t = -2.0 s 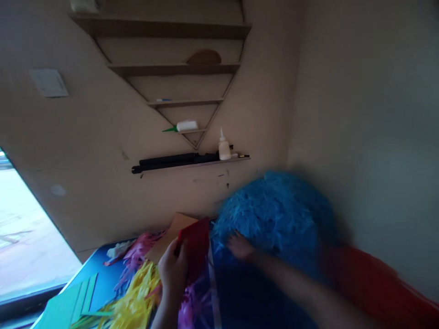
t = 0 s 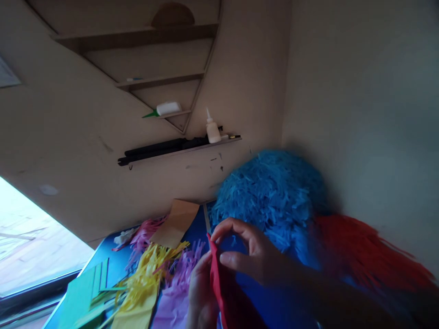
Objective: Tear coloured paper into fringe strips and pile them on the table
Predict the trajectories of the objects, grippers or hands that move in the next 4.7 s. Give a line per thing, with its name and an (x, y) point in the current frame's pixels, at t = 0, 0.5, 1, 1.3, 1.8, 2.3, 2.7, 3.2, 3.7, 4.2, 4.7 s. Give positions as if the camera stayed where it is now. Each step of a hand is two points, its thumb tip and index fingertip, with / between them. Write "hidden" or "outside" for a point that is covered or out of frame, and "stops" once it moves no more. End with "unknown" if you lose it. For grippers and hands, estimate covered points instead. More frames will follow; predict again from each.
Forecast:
dark red fringed tissue paper: (224, 289) (223, 292) (226, 290) (228, 292) (226, 286) (221, 262) (232, 271) (236, 275) (238, 275) (235, 268) (240, 276)
left hand: (218, 250)/(218, 251) (216, 252)/(215, 253) (212, 256)/(213, 257) (212, 255)/(215, 255) (203, 254)/(207, 250) (202, 261)/(199, 250) (215, 255)/(216, 255) (210, 247)/(211, 245) (230, 249)/(220, 244) (207, 246)/(207, 249) (210, 247)/(208, 249)
right hand: (224, 260)/(213, 243) (224, 264)/(216, 257) (230, 261)/(218, 257) (231, 260)/(219, 259) (231, 259)/(217, 248) (222, 248)/(217, 248) (226, 242)/(221, 244) (231, 239)/(227, 235) (229, 232)/(227, 227) (229, 223)/(226, 219) (232, 233)/(228, 242)

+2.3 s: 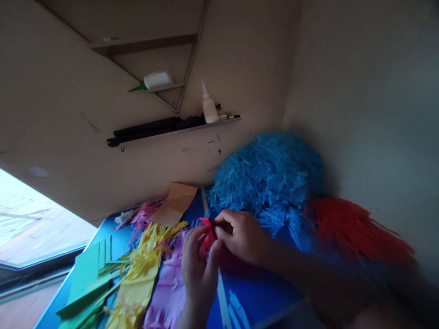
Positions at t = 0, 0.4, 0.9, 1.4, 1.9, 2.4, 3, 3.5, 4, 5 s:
dark red fringed tissue paper: (214, 243) (223, 251) (225, 255) (226, 255) (224, 248) (226, 257) (223, 250) (221, 248) (225, 247) (222, 249)
left hand: (198, 240)/(194, 230) (209, 235)/(211, 235) (204, 228)/(205, 226) (225, 230)/(215, 225) (201, 228)/(201, 230) (204, 228)/(203, 230) (214, 227)/(210, 226) (215, 227)/(208, 225) (209, 223)/(207, 225) (209, 225)/(210, 228)
right hand: (217, 229)/(212, 229) (220, 224)/(216, 225) (226, 221)/(222, 217) (224, 214)/(222, 210) (224, 206)/(221, 202) (227, 215)/(223, 224) (216, 214)/(221, 225) (214, 221)/(218, 227) (212, 218)/(214, 223) (216, 224)/(218, 227)

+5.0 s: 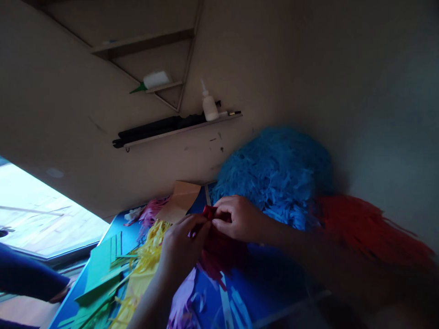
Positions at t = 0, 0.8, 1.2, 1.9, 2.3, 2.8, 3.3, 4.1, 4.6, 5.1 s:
dark red fringed tissue paper: (219, 247) (221, 248) (220, 249) (221, 256) (222, 259) (223, 260) (221, 247) (216, 260) (219, 280) (214, 215)
left hand: (207, 222)/(209, 226) (207, 227)/(209, 232) (205, 229)/(206, 235) (203, 239)/(203, 246) (201, 243)/(200, 249) (202, 242)/(210, 248) (211, 230)/(212, 237) (210, 233)/(214, 226) (212, 248)/(220, 242) (206, 216)/(210, 206)
right hand: (214, 222)/(216, 225) (219, 223)/(223, 229) (222, 222)/(222, 229) (226, 226)/(225, 234) (227, 228)/(226, 235) (228, 229)/(231, 237) (222, 222)/(220, 225) (220, 227)/(222, 226) (226, 238)/(224, 232) (216, 212)/(215, 195)

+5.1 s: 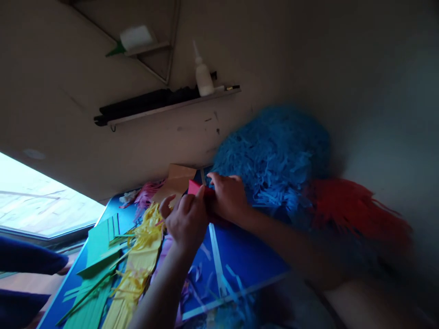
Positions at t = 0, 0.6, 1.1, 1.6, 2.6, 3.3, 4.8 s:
dark red fringed tissue paper: (208, 199) (218, 228) (228, 247) (224, 239) (230, 240) (234, 236) (230, 246)
left hand: (200, 200)/(204, 191) (205, 206)/(209, 201) (220, 221)/(220, 219) (214, 219)/(218, 215) (221, 236)/(221, 230) (227, 245)/(227, 237) (222, 246)/(219, 241)
right hand: (210, 196)/(209, 180) (232, 192)/(223, 191) (239, 214)/(222, 200) (228, 252)/(223, 242) unknown

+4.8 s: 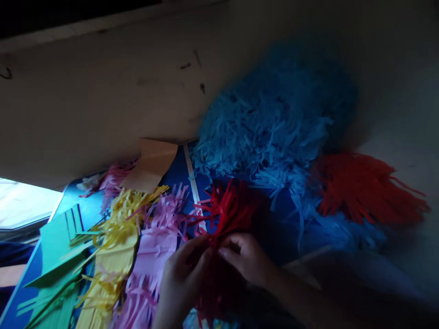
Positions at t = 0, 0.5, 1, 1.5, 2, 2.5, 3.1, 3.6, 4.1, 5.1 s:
left hand: (210, 243)/(207, 232) (209, 242)/(207, 232) (211, 242)/(208, 232) (208, 239)/(207, 231) (211, 239)/(211, 231) (211, 238)/(211, 231) (215, 242)/(212, 231) (213, 237)/(210, 227) (210, 231)/(211, 222) (218, 235)/(219, 230)
right hand: (217, 245)/(216, 247) (223, 249)/(217, 250) (220, 248)/(220, 252) (222, 240)/(225, 243) (223, 248)/(223, 252) (220, 249)/(219, 252) (220, 251)/(219, 251) (230, 235)/(232, 239) (226, 233)/(223, 227) (220, 248)/(229, 248)

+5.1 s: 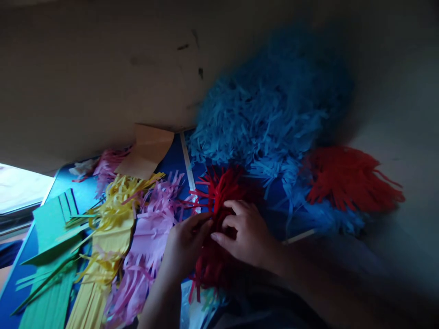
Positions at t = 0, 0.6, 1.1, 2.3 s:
left hand: (213, 219)/(214, 216) (219, 225)/(217, 217) (212, 220)/(212, 214) (211, 221)/(211, 212)
right hand: (214, 231)/(222, 232) (222, 233)/(223, 234) (230, 225)/(231, 228) (227, 213)/(221, 212)

